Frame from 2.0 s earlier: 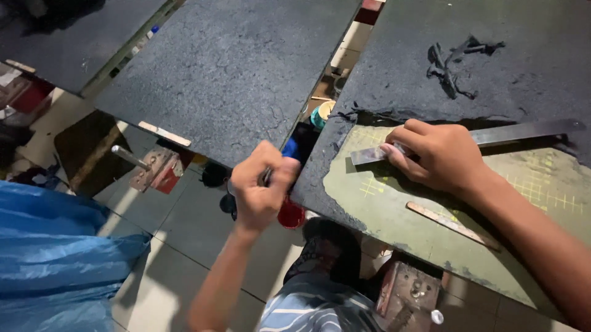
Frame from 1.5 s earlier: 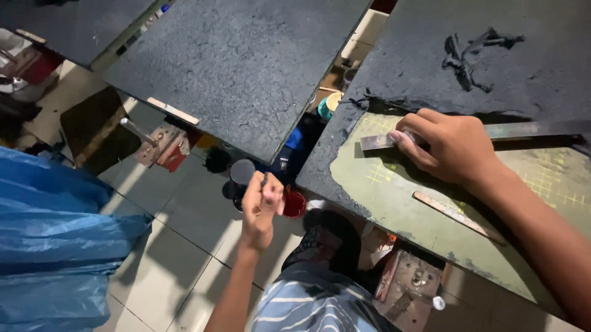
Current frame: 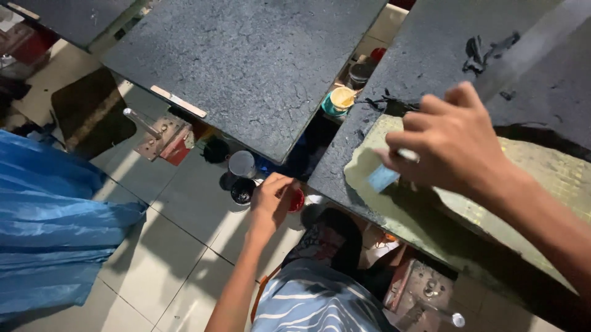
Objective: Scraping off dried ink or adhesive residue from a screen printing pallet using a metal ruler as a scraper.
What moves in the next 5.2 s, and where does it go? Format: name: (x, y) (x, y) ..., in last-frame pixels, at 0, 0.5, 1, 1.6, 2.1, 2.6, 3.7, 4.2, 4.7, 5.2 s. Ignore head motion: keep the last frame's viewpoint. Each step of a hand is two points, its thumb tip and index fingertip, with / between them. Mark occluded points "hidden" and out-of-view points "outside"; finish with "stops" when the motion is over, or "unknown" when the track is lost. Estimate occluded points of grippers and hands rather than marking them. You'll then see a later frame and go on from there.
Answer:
long steel ruler: (485, 90) (470, 94) (471, 82) (460, 94) (462, 91) (460, 91) (469, 103) (475, 119) (473, 128) (484, 192)
left hand: (295, 184)/(297, 188) (297, 203)/(287, 207) (287, 204)/(278, 180) (366, 241)/(345, 210) (368, 229)/(351, 200) (370, 231)/(351, 198) (365, 231)/(351, 203) (365, 232)/(350, 199) (350, 223)/(342, 230) (356, 220)/(336, 145)
right hand: (373, 154)/(401, 154) (369, 141)/(390, 161) (369, 141)/(387, 158) (366, 137)/(383, 154) (366, 140)/(387, 150) (366, 136)/(386, 156) (359, 145)/(382, 161) (368, 134)/(390, 155) (385, 127)/(421, 150) (390, 185)/(394, 172)

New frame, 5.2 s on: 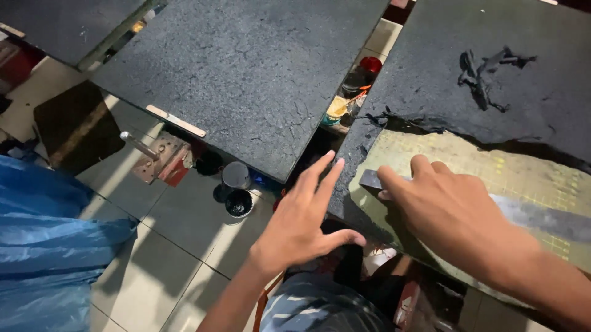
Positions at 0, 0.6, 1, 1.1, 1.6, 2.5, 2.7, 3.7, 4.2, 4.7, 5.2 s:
long steel ruler: (489, 207) (479, 225) (490, 222) (501, 225) (487, 222) (539, 201) (579, 174) outside (574, 184) stops
left hand: (364, 239)/(339, 162) (369, 237)/(340, 162) (369, 237)/(340, 162) (370, 238)/(340, 163) (371, 235)/(341, 164) (356, 181)/(339, 173) (353, 178)/(336, 174) (345, 178)/(330, 174) (371, 180)/(325, 172) (356, 173)/(331, 174) (348, 132)/(316, 138)
right hand: (395, 201)/(398, 187) (385, 222)/(382, 189) (377, 206)/(387, 191) (385, 208)/(400, 201) (387, 209)/(387, 192) (436, 165)/(431, 137) (493, 128)/(495, 102) (497, 127)/(504, 104) (475, 139)/(484, 117) (472, 142)/(478, 119) (472, 146)/(478, 122)

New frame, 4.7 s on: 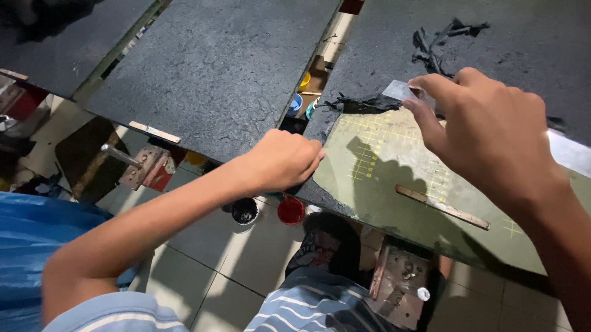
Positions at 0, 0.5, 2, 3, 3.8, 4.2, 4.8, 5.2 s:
long steel ruler: (503, 132) (506, 131) (535, 126) (458, 107) (466, 89) (454, 88) (456, 75) (457, 89)
left hand: (323, 155)/(301, 160) (300, 114)/(269, 123) (345, 73)/(326, 41) (344, 122)/(316, 126) (342, 117)/(325, 127) (341, 115)/(320, 125) (345, 109)/(324, 116) (339, 99)/(319, 107)
right hand: (409, 105)/(417, 84) (410, 109)/(417, 87) (427, 101)/(433, 87) (383, 138)/(359, 137) (394, 112)/(367, 108) (394, 117)/(359, 116) (395, 113)/(360, 111) (401, 107)/(372, 102)

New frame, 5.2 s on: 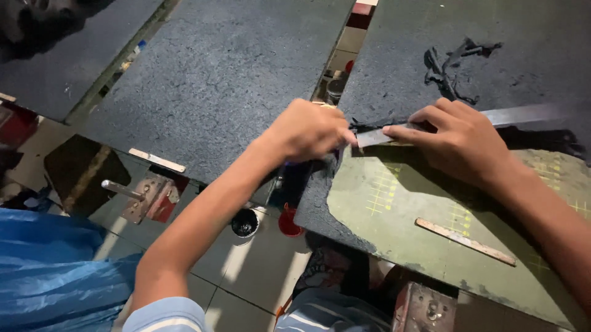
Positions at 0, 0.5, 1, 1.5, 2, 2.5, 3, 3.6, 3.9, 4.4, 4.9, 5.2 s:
long steel ruler: (476, 120) (491, 126) (488, 120) (476, 120) (474, 120) (460, 127) (464, 129) (476, 121) (482, 125) (477, 127) (474, 121) (473, 112)
left hand: (352, 129)/(330, 134) (364, 170)/(327, 157) (345, 151)/(326, 155) (349, 151)/(319, 147) (350, 153)/(321, 153) (350, 151)/(321, 152) (355, 138)/(320, 152) (366, 180)/(309, 157) (355, 165)/(314, 169) (345, 160)/(320, 165) (341, 161)/(317, 170) (339, 161)/(321, 172)
right hand: (415, 135)/(386, 131) (419, 117)/(404, 110) (380, 167)/(391, 158) (383, 156)/(385, 147) (379, 159)/(376, 148) (373, 174)/(369, 161) (386, 157)/(379, 152) (411, 130)/(409, 119) (412, 127)/(409, 117) (385, 158)/(389, 149) (370, 167)/(380, 160) (371, 159)/(380, 152)

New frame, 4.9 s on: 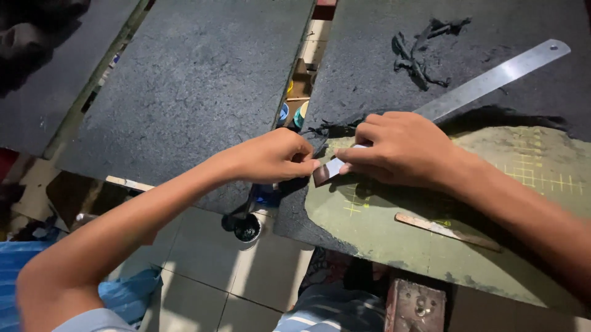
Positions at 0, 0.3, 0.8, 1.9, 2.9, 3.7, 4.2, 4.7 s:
long steel ruler: (441, 107) (439, 98) (432, 81) (437, 103) (453, 106) outside outside outside
left hand: (315, 162)/(291, 175) (314, 163)/(297, 177) (310, 159)/(297, 175) (313, 158)/(293, 176) (285, 127)/(291, 143) (366, 24)/(346, 42) (336, 57)/(333, 29) (347, 67)/(347, 46)
right hand: (343, 167)/(353, 158) (344, 158)/(353, 149) (350, 150)/(353, 142) (352, 154)/(345, 139) (385, 116)/(375, 111) outside outside outside

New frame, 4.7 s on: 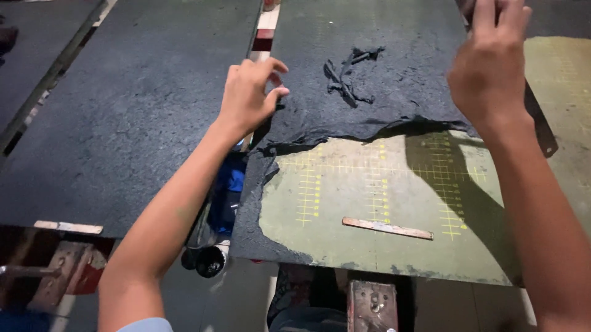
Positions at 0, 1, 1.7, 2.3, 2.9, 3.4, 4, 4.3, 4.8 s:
long steel ruler: (508, 78) (478, 71) (462, 86) (431, 140) (431, 146) (437, 157) (454, 152) (429, 163) (449, 148)
peeling sheet of dark dried residue: (365, 132) (365, 132) (366, 135) (357, 122) (362, 128) (369, 123) (372, 122) (373, 122) (372, 116)
left hand: (286, 93)/(283, 75) (274, 100)/(281, 64) (316, 170)/(303, 135) (311, 108)/(304, 114) (327, 123)/(319, 122) (325, 115)/(317, 119) (324, 116)/(317, 117) (324, 115)/(316, 116) (324, 105)/(310, 123)
right hand: (479, 36)/(471, 7) (430, 47)/(447, 11) (404, 79)/(397, 60) (342, 150)/(338, 141) (357, 158)/(354, 152) (368, 148)/(360, 135) (392, 142)/(385, 134) (361, 151)/(354, 137) (387, 148)/(375, 137)

